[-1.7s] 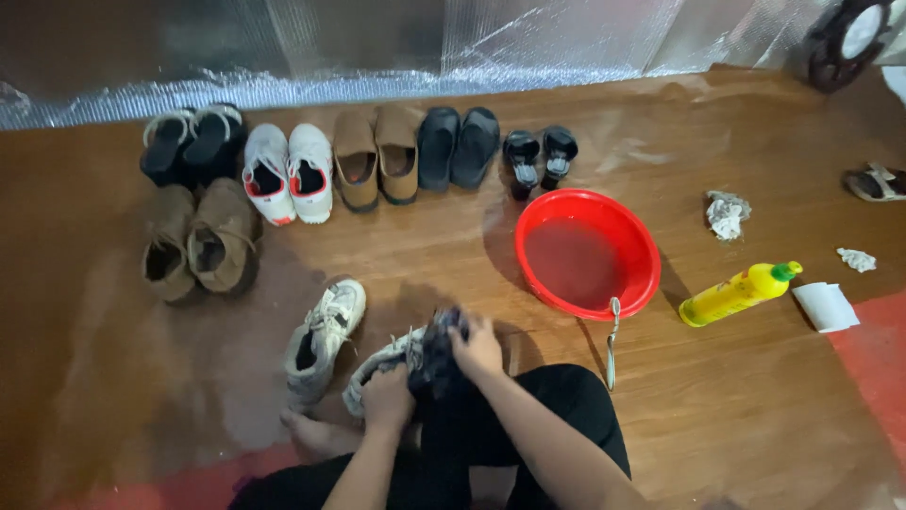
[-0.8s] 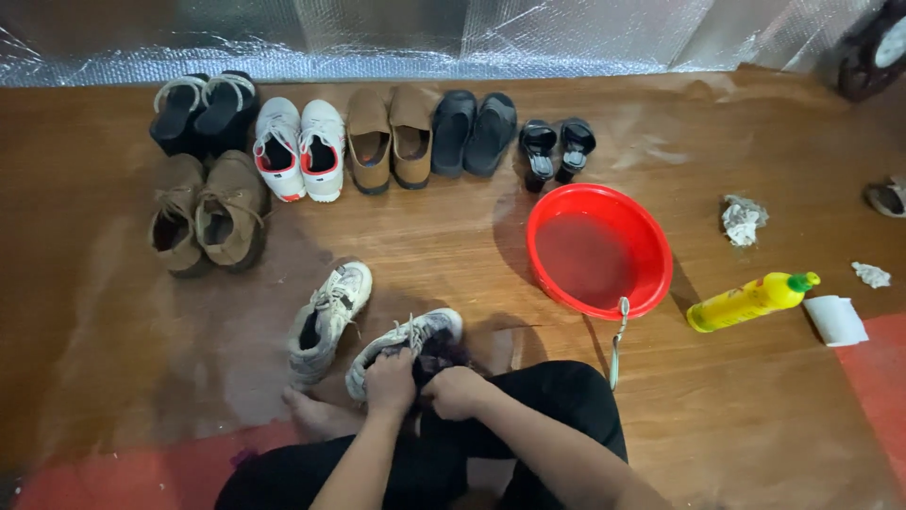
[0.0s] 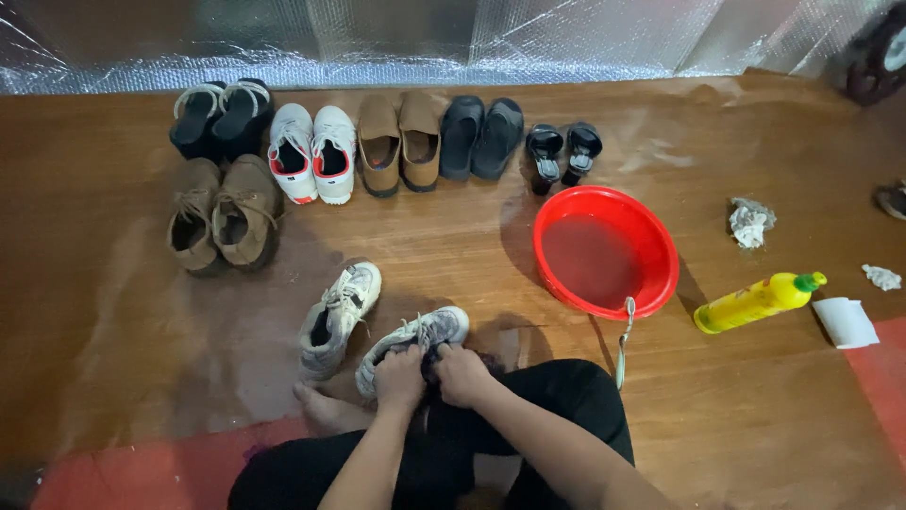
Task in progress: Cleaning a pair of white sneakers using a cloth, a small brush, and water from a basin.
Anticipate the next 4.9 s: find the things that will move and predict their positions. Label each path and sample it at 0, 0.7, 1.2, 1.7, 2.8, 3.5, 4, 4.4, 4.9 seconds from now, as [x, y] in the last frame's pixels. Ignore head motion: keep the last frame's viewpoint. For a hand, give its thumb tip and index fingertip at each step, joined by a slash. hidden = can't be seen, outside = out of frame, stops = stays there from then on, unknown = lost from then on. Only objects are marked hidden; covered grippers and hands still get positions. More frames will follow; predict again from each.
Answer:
dark checkered cloth: [436, 363] [449, 316] [448, 340] [447, 333] [442, 361] [442, 347] [447, 325] [448, 331] [441, 323]
right hand: [444, 382]/[445, 376] [441, 361]/[440, 316] [457, 338]/[459, 313] [451, 350]/[450, 322] [456, 385]/[460, 384] [450, 360]/[451, 332] [449, 347]/[459, 316] [454, 351]/[460, 323] [441, 337]/[439, 317]

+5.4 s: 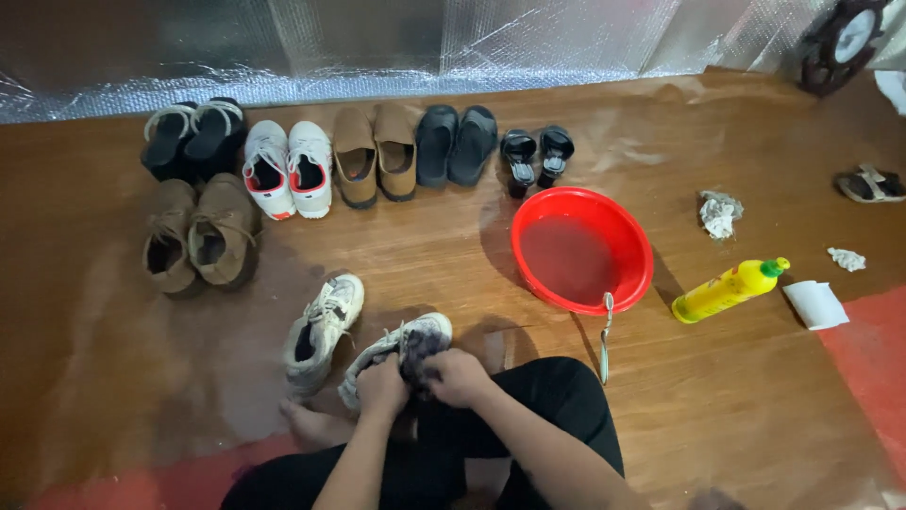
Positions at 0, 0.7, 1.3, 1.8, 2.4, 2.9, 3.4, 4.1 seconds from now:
white sneaker: [392, 351] [392, 350] [404, 357] [393, 332] [357, 330] [360, 321] [371, 336] [360, 335]
dark checkered cloth: [420, 357] [425, 357] [491, 314] [475, 325] [466, 332] [423, 320] [388, 318] [460, 358]
left hand: [405, 375]/[396, 370] [409, 380]/[399, 369] [408, 374]/[401, 367] [396, 339]/[385, 337] [332, 323]/[333, 316] [332, 324]/[350, 315] [347, 330]/[364, 328] [336, 324]/[340, 323]
right hand: [433, 382]/[429, 376] [434, 355]/[435, 347] [511, 308]/[516, 308] [490, 323]/[488, 322] [471, 334]/[473, 328] [423, 328]/[434, 301] [399, 364]/[371, 338] [465, 355]/[465, 339]

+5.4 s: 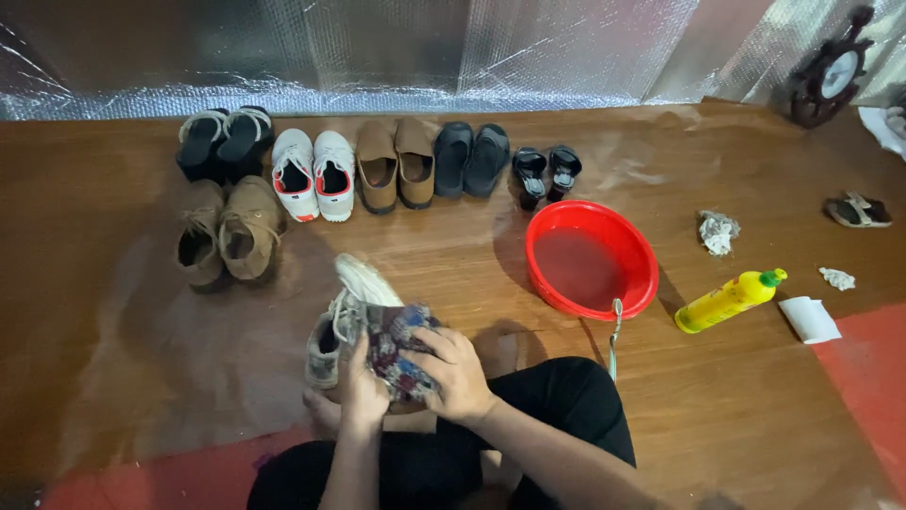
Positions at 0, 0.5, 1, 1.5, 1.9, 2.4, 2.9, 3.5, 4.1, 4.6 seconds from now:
white sneaker: [374, 306] [370, 324] [402, 350] [386, 307] [372, 318] [423, 363] [378, 307] [430, 370] [410, 322] [412, 337]
dark checkered cloth: [402, 348] [437, 398] [389, 294] [405, 352] [427, 399] [394, 296] [396, 350] [440, 322] [425, 360] [466, 424]
left hand: [364, 337]/[369, 319] [347, 328]/[358, 310] [376, 333]/[379, 321] [370, 333]/[385, 329] [348, 330]/[363, 310] [384, 336]/[386, 327] [365, 336]/[380, 326] [408, 345]/[417, 334] [395, 341]/[406, 337] [396, 334]/[395, 331]
right hand: [417, 386]/[404, 353] [451, 425]/[438, 402] [396, 307]/[394, 262] [421, 392]/[405, 365] [448, 424]/[435, 401] [372, 329]/[374, 266] [415, 394]/[395, 366] [449, 353]/[444, 316] [444, 401]/[432, 380] [475, 424]/[466, 413]

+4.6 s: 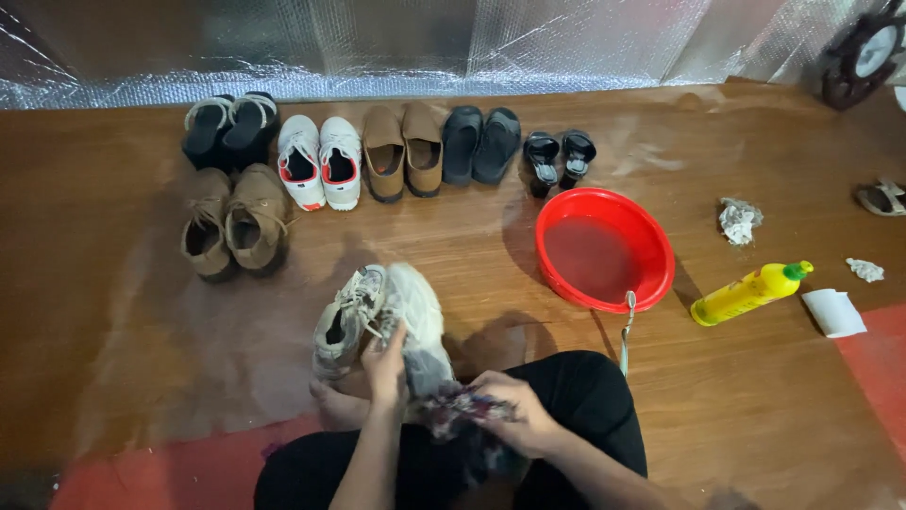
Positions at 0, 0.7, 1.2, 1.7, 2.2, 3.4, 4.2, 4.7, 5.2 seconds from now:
white sneaker: [416, 330] [396, 343] [423, 337] [416, 331] [417, 329] [409, 348] [407, 333] [416, 337] [429, 338]
dark checkered cloth: [467, 422] [394, 314] [501, 347] [508, 321] [494, 325] [446, 327] [448, 333] [460, 311] [452, 308]
left hand: [399, 327]/[399, 324] [370, 333]/[384, 330] [394, 325]/[399, 333] [409, 324]/[412, 324] [450, 379]/[429, 353] [413, 315]/[404, 336] [438, 346]/[431, 356] [450, 345]/[431, 346] [452, 354]/[434, 333]
right hand: [477, 422]/[468, 410] [407, 358]/[387, 334] [518, 328]/[517, 322] [519, 305]/[516, 305] [501, 308]/[501, 315] [450, 346]/[453, 330] [462, 341]/[459, 333] [463, 300]/[466, 295] [459, 312]/[461, 310]

